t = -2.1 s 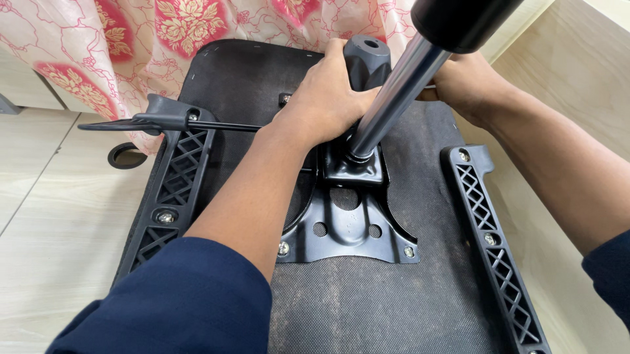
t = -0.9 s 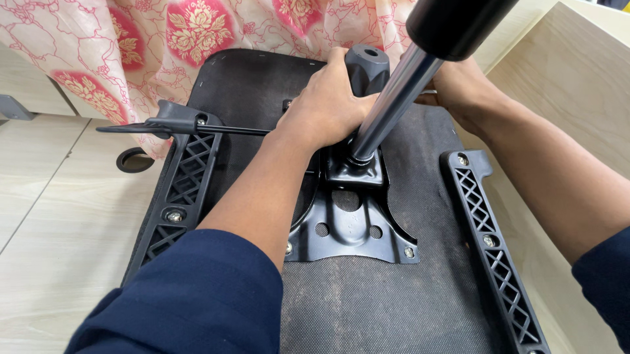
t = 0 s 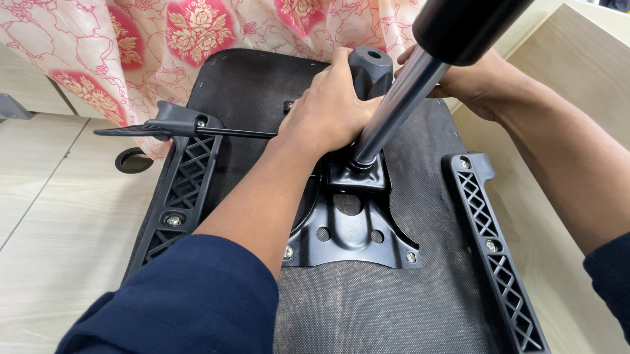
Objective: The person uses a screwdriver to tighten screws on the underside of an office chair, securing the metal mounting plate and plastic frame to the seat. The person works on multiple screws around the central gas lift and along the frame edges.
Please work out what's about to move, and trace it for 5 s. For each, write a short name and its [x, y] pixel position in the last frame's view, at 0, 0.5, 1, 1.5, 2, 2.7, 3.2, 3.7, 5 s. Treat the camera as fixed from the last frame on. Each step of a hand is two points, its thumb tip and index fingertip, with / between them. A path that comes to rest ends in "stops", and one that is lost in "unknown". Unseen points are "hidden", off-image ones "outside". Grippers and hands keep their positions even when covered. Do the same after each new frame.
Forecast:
black-handled screwdriver: hidden hidden [451, 71] [449, 78] [456, 63] [461, 57] [478, 108] [509, 145] [504, 177]
black office chair seat with gas lift: [345, 204] [345, 204] [345, 204] [345, 204] [345, 204] [345, 204] [345, 204] [353, 207] [360, 221]
left hand: [400, 100]/[338, 46] [401, 95]/[335, 45] [401, 98]/[338, 47] [402, 100]/[340, 47] [397, 97]/[333, 45] [364, 136]/[352, 117] [417, 191]/[400, 170] [559, 282]/[485, 218] [515, 299]/[490, 217]
right hand: [404, 76]/[401, 65] [410, 74]/[416, 75] [409, 78]/[414, 68] [410, 78]/[412, 78] [404, 76]/[404, 82] [416, 71]/[417, 77] [441, 107]/[439, 96] [497, 131]/[473, 126] [494, 168]/[467, 157]

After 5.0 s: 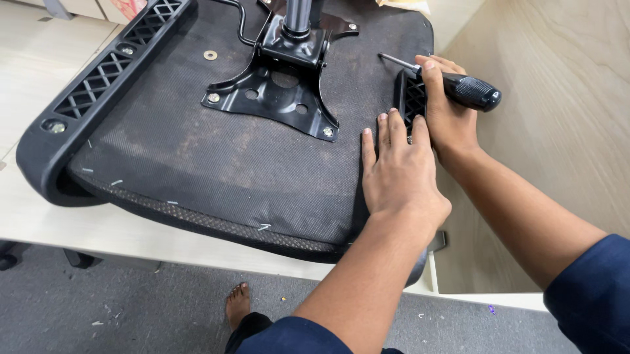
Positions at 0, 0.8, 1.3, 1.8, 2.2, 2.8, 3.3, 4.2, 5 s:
black-handled screwdriver: [445, 83] [451, 80] [440, 73] [432, 14] outside outside outside outside outside
black office chair seat with gas lift: [283, 81] [280, 80] [276, 81] [270, 80] stops
left hand: [426, 195]/[416, 112] [403, 202]/[405, 116] [419, 174]/[398, 88] [418, 154]/[393, 82] [414, 105]/[396, 74] [377, 60]/[370, 42] [366, 48]/[363, 22] [353, 23]/[346, 28] [356, 22]/[345, 24]
right hand: [430, 65]/[416, 63] [432, 69]/[417, 67] [418, 66]/[412, 60] [411, 35]/[407, 16] [419, 5]/outside outside outside outside outside

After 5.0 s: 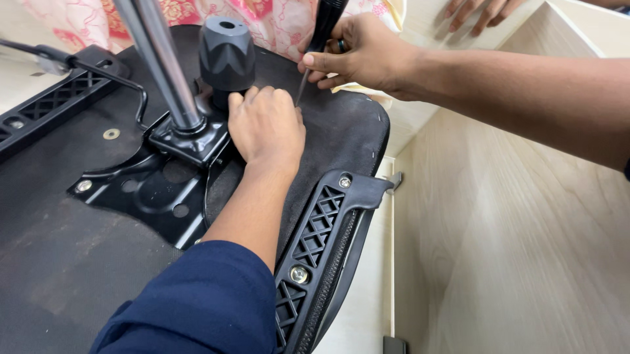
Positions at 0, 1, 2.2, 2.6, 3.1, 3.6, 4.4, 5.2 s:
black-handled screwdriver: [319, 39] [319, 37] [316, 41] [306, 41] [306, 44] [305, 45] [306, 43] [311, 43]
right hand: [304, 59]/[306, 62] [302, 48]/[310, 62] [302, 43]/[312, 47] [302, 50]/[302, 42] [301, 47]/[298, 43] [297, 44]/[309, 50] [296, 43]/[309, 46] [310, 34]/[315, 37]

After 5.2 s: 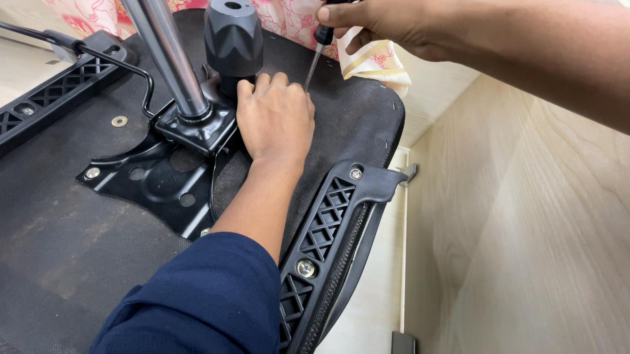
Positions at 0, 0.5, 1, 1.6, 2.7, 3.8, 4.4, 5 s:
black-handled screwdriver: [326, 28] [326, 26] [319, 28] [324, 28] [329, 16] stops
right hand: [325, 18]/[330, 22] [325, 17]/[324, 21] [316, 21]/[330, 30] [322, 21]/[338, 32] [324, 27]/[334, 12] [321, 50]/[312, 28] [312, 48]/[325, 44] [316, 32]/[329, 39]

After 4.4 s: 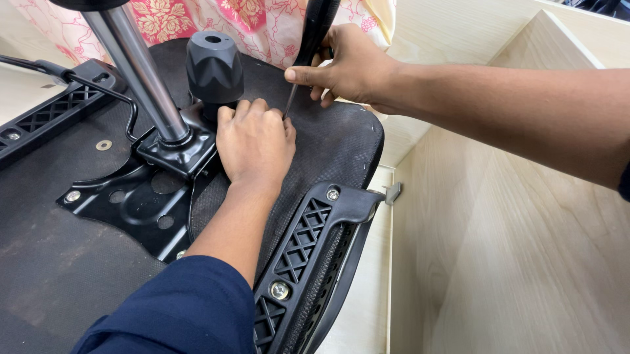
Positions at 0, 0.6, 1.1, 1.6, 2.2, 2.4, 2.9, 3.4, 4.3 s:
right hand: [288, 77]/[302, 74] [292, 63]/[306, 69] [296, 58]/[294, 55] [288, 66]/[308, 70] [297, 62]/[309, 60] [297, 64]/[297, 58] [286, 69]/[309, 68] [297, 61]/[297, 53] [297, 66]/[294, 42]

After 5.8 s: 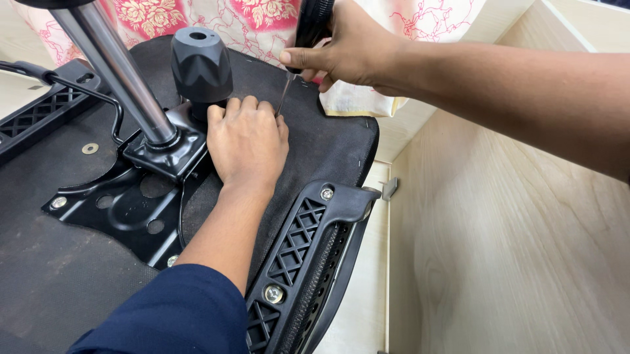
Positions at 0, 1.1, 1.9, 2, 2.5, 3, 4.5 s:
right hand: [282, 59]/[297, 55] [284, 67]/[300, 69] [286, 55]/[303, 54] [288, 58]/[304, 53] [281, 65]/[301, 61] [293, 65]/[299, 50] [291, 69]/[283, 42]

